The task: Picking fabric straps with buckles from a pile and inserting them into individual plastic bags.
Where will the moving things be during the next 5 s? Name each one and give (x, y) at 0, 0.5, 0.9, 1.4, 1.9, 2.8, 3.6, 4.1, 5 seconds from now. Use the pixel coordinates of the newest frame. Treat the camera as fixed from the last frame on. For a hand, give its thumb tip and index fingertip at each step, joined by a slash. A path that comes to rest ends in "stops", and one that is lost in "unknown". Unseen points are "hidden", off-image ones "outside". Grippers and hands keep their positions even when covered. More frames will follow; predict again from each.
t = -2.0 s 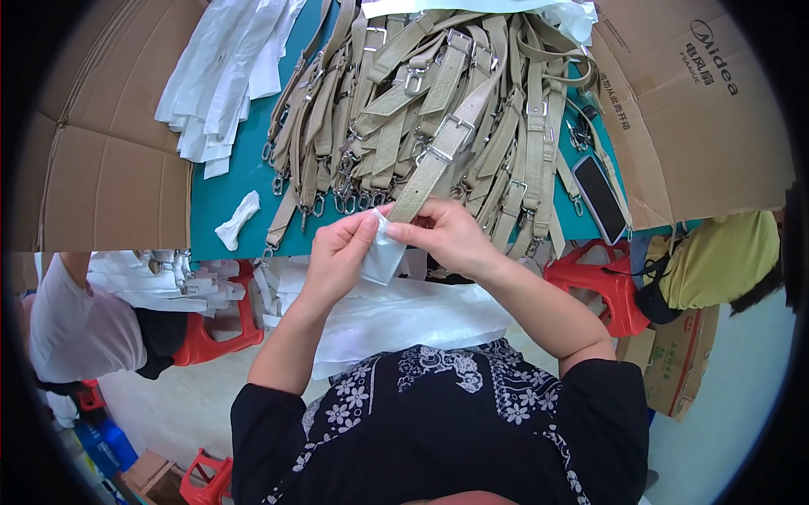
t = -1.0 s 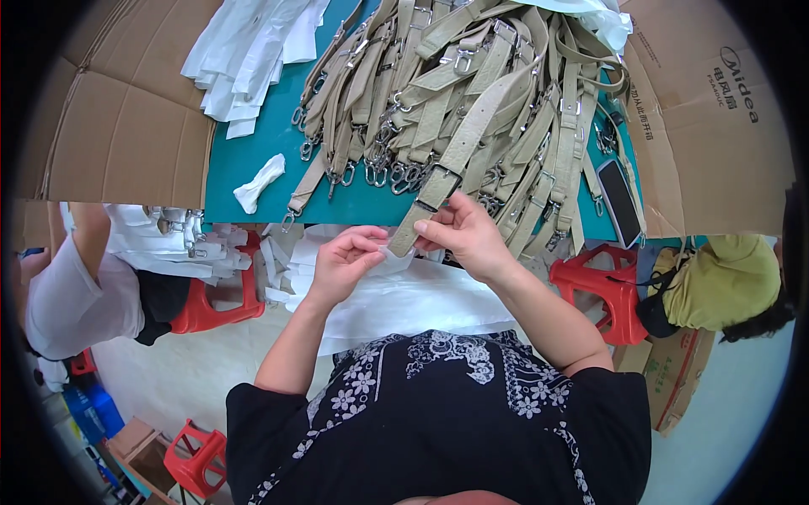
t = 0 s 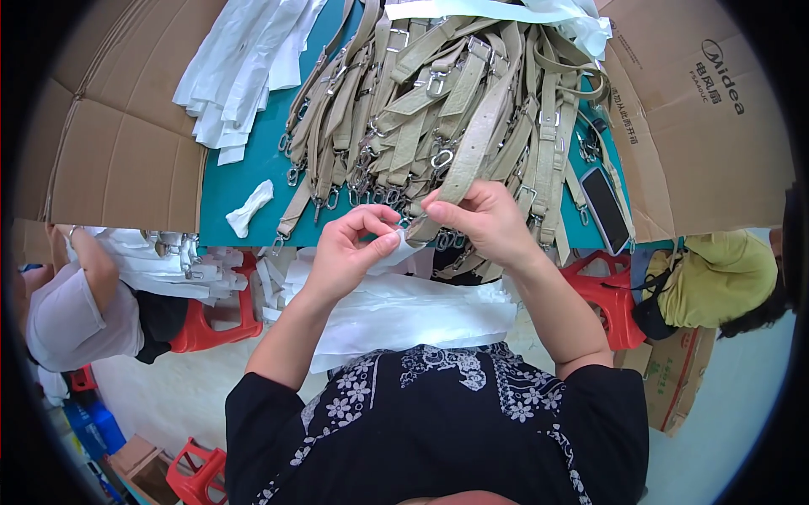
khaki buckle strap: (475, 141) (461, 139) (461, 136) (499, 111) (633, 23) (490, 125) (469, 172) (470, 224) (448, 216)
long white plastic bag: (398, 251) (403, 252) (397, 237) (423, 217) (548, 146) (377, 241) (355, 249) (345, 251) (354, 248)
left hand: (396, 239)/(390, 240) (396, 237)/(392, 236) (397, 219)/(390, 221) (421, 191)/(415, 172) (398, 298)/(413, 271) (359, 227)/(355, 185) (339, 235)/(339, 237) (335, 244)/(337, 246) (343, 237)/(346, 238)
right hand: (432, 209)/(424, 205) (418, 196)/(421, 189) (449, 167)/(440, 178) (462, 153)/(448, 137) (717, 42)/(705, 16) (431, 182)/(428, 170) (380, 224)/(376, 209) (398, 225)/(385, 220) (377, 242)/(381, 211)

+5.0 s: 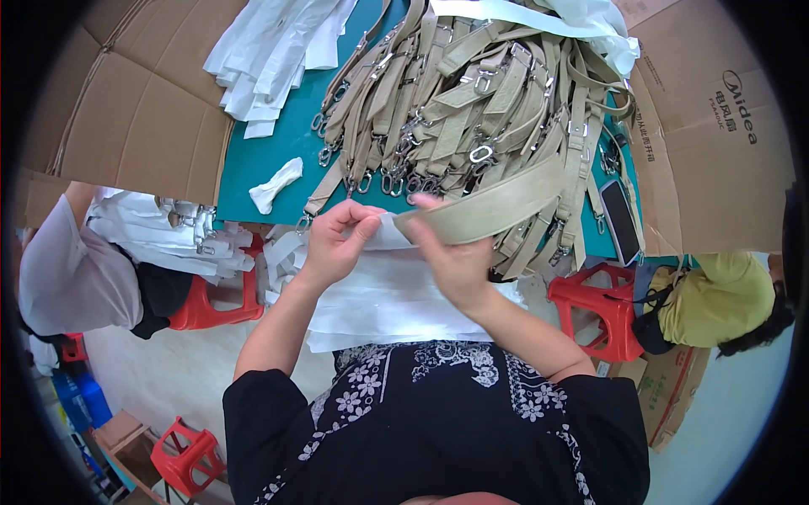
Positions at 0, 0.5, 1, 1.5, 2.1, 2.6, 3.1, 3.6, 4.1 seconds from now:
khaki buckle strap: (487, 210) (490, 224) (442, 222) (402, 236) (441, 260) (558, 299) (591, 331) (366, 188) (324, 221)
long white plastic bag: (384, 234) (360, 235) (366, 240) (372, 243) (389, 259) (412, 296) (446, 292) (229, 261) (299, 252)
left hand: (375, 221)/(377, 223) (358, 220)/(360, 224) (356, 226)/(357, 228) (362, 229)/(364, 232) (380, 270)/(379, 242) (358, 328)/(350, 309) (491, 295)/(498, 274) (188, 246)/(185, 241) (290, 244)/(292, 234)
right hand: (414, 229)/(422, 198) (456, 210)/(452, 189) (457, 223)/(444, 209) (413, 247)/(417, 237) (432, 272)/(445, 266) (623, 314)/(618, 302) (687, 317)/(686, 296) (579, 142)/(578, 113) (369, 152)/(399, 145)

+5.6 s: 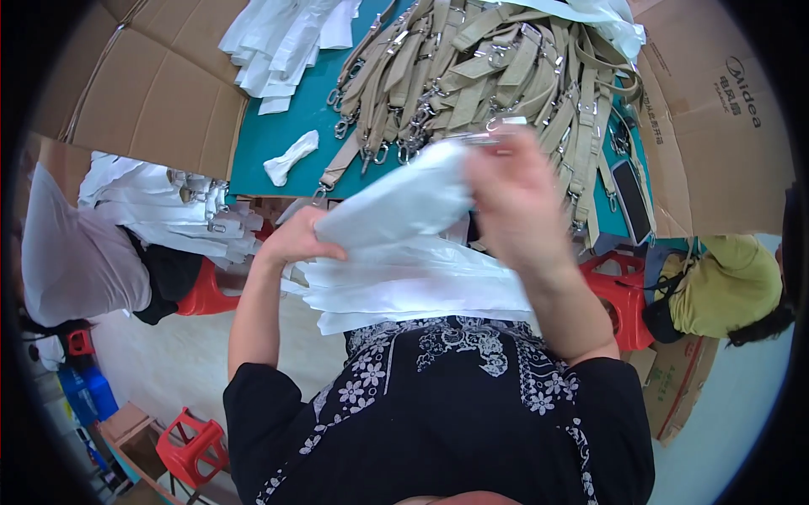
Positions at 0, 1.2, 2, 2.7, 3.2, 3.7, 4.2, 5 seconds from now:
long white plastic bag: (394, 205) (455, 276) stops
khaki buckle strap: hidden hidden hidden hidden (530, 40) (537, 34) (525, 134) (521, 118)
long white plastic bag: hidden hidden (150, 301) (283, 228) (317, 185) (395, 211) (435, 218) (435, 263)
left hand: (343, 253)/(344, 231) (417, 229)/(413, 223) unknown
right hand: (468, 160)/(469, 136) (543, 265)/(545, 265) (394, 294)/(387, 249) (424, 287)/(421, 272) (509, 10)/(529, 25) (538, 8)/(516, 11) (508, 178)/(497, 159) (497, 148)/(484, 131)

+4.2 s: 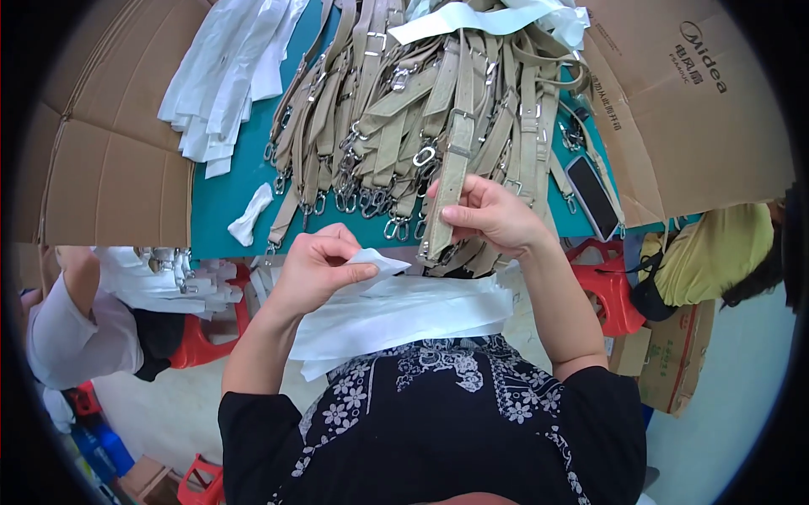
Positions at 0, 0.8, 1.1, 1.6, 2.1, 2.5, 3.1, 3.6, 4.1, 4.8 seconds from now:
khaki buckle strap: (455, 164) (447, 148) (457, 170) (466, 164) (437, 167) (423, 156) (396, 160) (377, 160) (380, 156) (363, 150)
long white plastic bag: (375, 266) (386, 307) (372, 278) (360, 272) (368, 267) (372, 267) (327, 247) (316, 253) (309, 254) (299, 260)
left hand: (373, 274)/(371, 265) (392, 315)/(391, 307) (373, 288)/(367, 279) (365, 280)/(356, 274) (366, 270)/(367, 262) (361, 259)/(371, 249) (325, 227)/(340, 224) (306, 237)/(323, 231) (303, 239)/(318, 235) (292, 245)/(305, 238)
right hand: (441, 215)/(430, 195) (425, 187)/(412, 168) (438, 200)/(435, 160) (451, 192)/(449, 151) (415, 206)/(417, 166) (393, 215)/(392, 183) (350, 232)/(342, 218) (350, 207)/(356, 200) (330, 234)/(325, 227) (330, 197)/(337, 180)

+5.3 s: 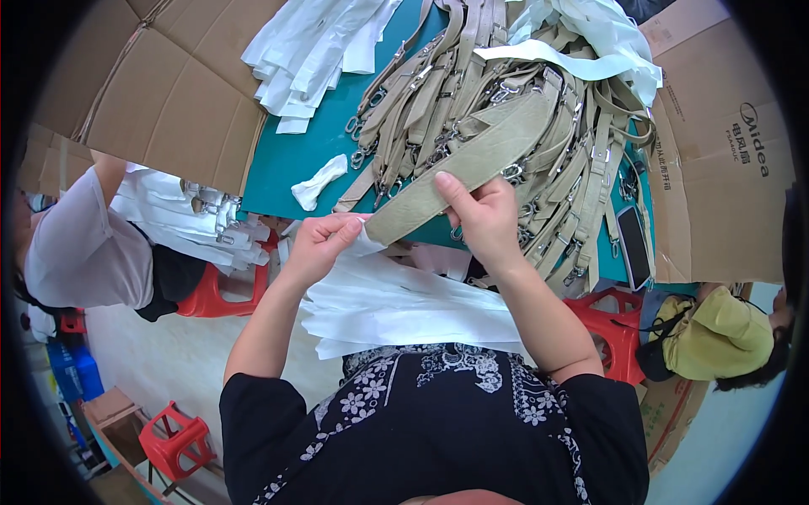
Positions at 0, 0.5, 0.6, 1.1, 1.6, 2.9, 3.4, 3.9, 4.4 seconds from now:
khaki buckle strap: (468, 167) (471, 217) (467, 214) (423, 225) (391, 243) (439, 274) (671, 297) hidden hidden
long white plastic bag: (363, 241) (362, 245) (363, 246) (370, 243) (364, 251) (403, 268) (496, 307) (445, 335) (441, 332)
khaki buckle strap: hidden hidden hidden hidden hidden hidden hidden (526, 102) (542, 108)
left hand: (357, 223)/(368, 221) (360, 224)/(373, 222) (361, 223)/(374, 220) (365, 224)/(379, 220) (361, 228)/(377, 222) (402, 296)/(390, 266) (298, 296)/(292, 258) (393, 347)/(408, 335) (322, 189)/(316, 177)
right hand: (434, 185)/(431, 190) (402, 234)/(403, 225) (389, 237)/(390, 230) (432, 228)/(425, 206) (384, 247)/(395, 242) (417, 276)/(425, 284) (666, 302)/(661, 291) (584, 317)/(581, 323) (539, 103)/(552, 122)

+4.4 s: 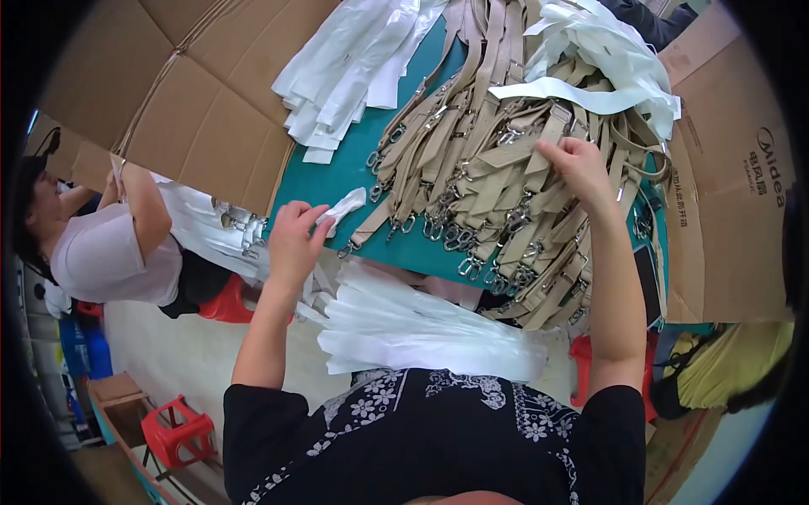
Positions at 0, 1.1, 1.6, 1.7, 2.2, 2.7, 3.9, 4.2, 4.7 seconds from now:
khaki buckle strap: (547, 145) (549, 175) (551, 162) (551, 162) (551, 162) (551, 162) (541, 215) stops
long white plastic bag: hidden (460, 305) (492, 309) (559, 315) (421, 279) (461, 299) (452, 287) (445, 289) (441, 286)
left hand: (334, 223)/(330, 212) (449, 301)/(455, 297) (450, 334)/(459, 314) (440, 337)/(447, 320) (237, 299)/(227, 289) (451, 313)/(454, 291) (447, 289)/(443, 281) (438, 286)/(434, 279) (435, 281)/(432, 275)
right hand: (542, 141)/(555, 161) (559, 178)/(554, 183) (541, 313)/(543, 291) (672, 312)/(678, 278) (602, 255)/(605, 251) (466, 319)/(464, 304) (518, 242)/(509, 235) (522, 236)/(514, 225) (516, 237)/(508, 228)

